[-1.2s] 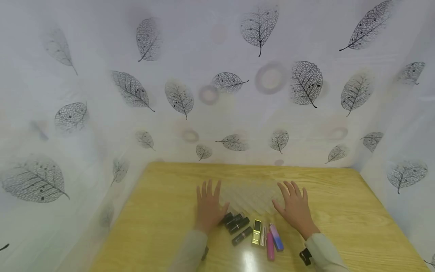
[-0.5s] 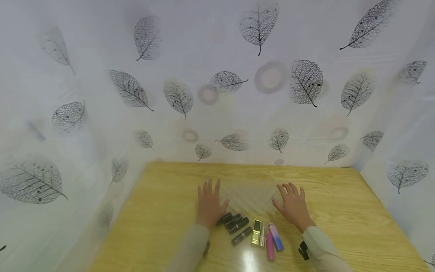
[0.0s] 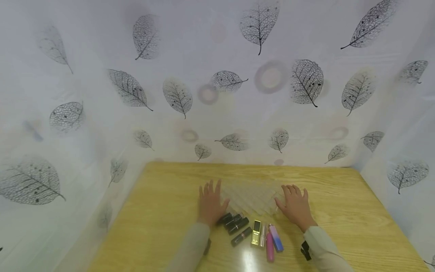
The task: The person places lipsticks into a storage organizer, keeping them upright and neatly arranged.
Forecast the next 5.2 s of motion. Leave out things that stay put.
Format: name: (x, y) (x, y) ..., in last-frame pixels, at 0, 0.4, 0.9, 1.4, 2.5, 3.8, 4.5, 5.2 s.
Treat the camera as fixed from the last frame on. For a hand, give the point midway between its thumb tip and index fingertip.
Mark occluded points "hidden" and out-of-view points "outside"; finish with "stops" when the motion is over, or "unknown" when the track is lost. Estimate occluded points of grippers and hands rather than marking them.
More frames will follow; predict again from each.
left hand: (224, 190) (224, 190) (224, 190) (224, 190) (223, 212) (223, 219) stops

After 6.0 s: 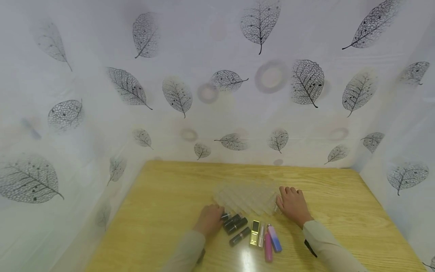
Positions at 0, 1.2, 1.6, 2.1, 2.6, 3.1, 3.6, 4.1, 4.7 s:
black lipstick with silver-rimmed end: (225, 217) (223, 214) (225, 210) (229, 205) (230, 203) (230, 201) (229, 197) (226, 189) (227, 182)
left hand: (222, 219) (222, 218) (224, 211) (231, 207) (233, 204) (233, 202) (232, 199) (228, 191) (229, 183)

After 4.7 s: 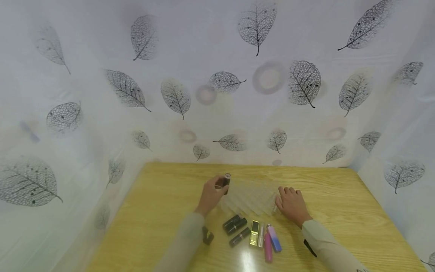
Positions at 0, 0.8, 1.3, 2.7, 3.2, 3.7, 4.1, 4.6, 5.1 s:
black lipstick with silver-rimmed end: (226, 183) (231, 187) (232, 188) (231, 193) (232, 193) (232, 194) (232, 196) stops
left hand: (228, 183) (232, 186) (233, 187) (233, 195) stops

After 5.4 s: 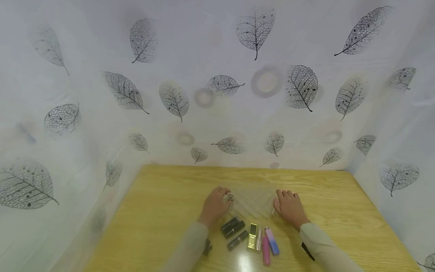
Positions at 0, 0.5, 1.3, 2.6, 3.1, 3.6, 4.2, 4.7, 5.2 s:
black lipstick with pinkish end: (229, 224) (229, 224) (229, 224) (234, 223) (235, 224) (235, 224) (237, 222) (236, 219) (237, 216)
left hand: (230, 197) (229, 206) (233, 220) (234, 225) (234, 226) (234, 226) (235, 224) (237, 221) (240, 215)

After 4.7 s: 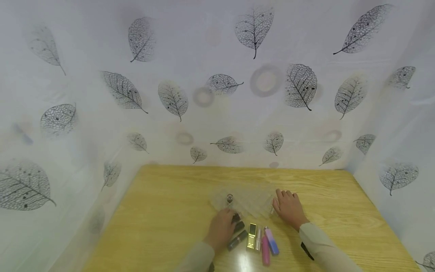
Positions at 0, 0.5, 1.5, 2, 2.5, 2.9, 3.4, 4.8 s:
black lipstick with pinkish end: (235, 218) (236, 215) (227, 198) (221, 190) (219, 190) (222, 193) (224, 194) (224, 202)
left hand: (236, 220) (239, 214) (230, 196) (222, 190) (219, 190) (222, 193) (225, 194) (225, 203)

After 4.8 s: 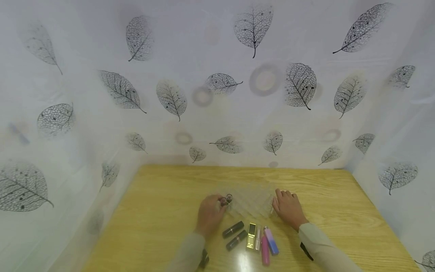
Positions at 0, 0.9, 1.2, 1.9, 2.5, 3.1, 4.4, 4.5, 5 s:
slim glossy black lipstick: (233, 229) (233, 229) (233, 229) (233, 229) (233, 229) (238, 227) (237, 207) (236, 207) (231, 195)
left hand: (224, 203) (224, 202) (223, 201) (236, 226) (238, 230) (235, 229) (237, 208) (237, 207) (233, 195)

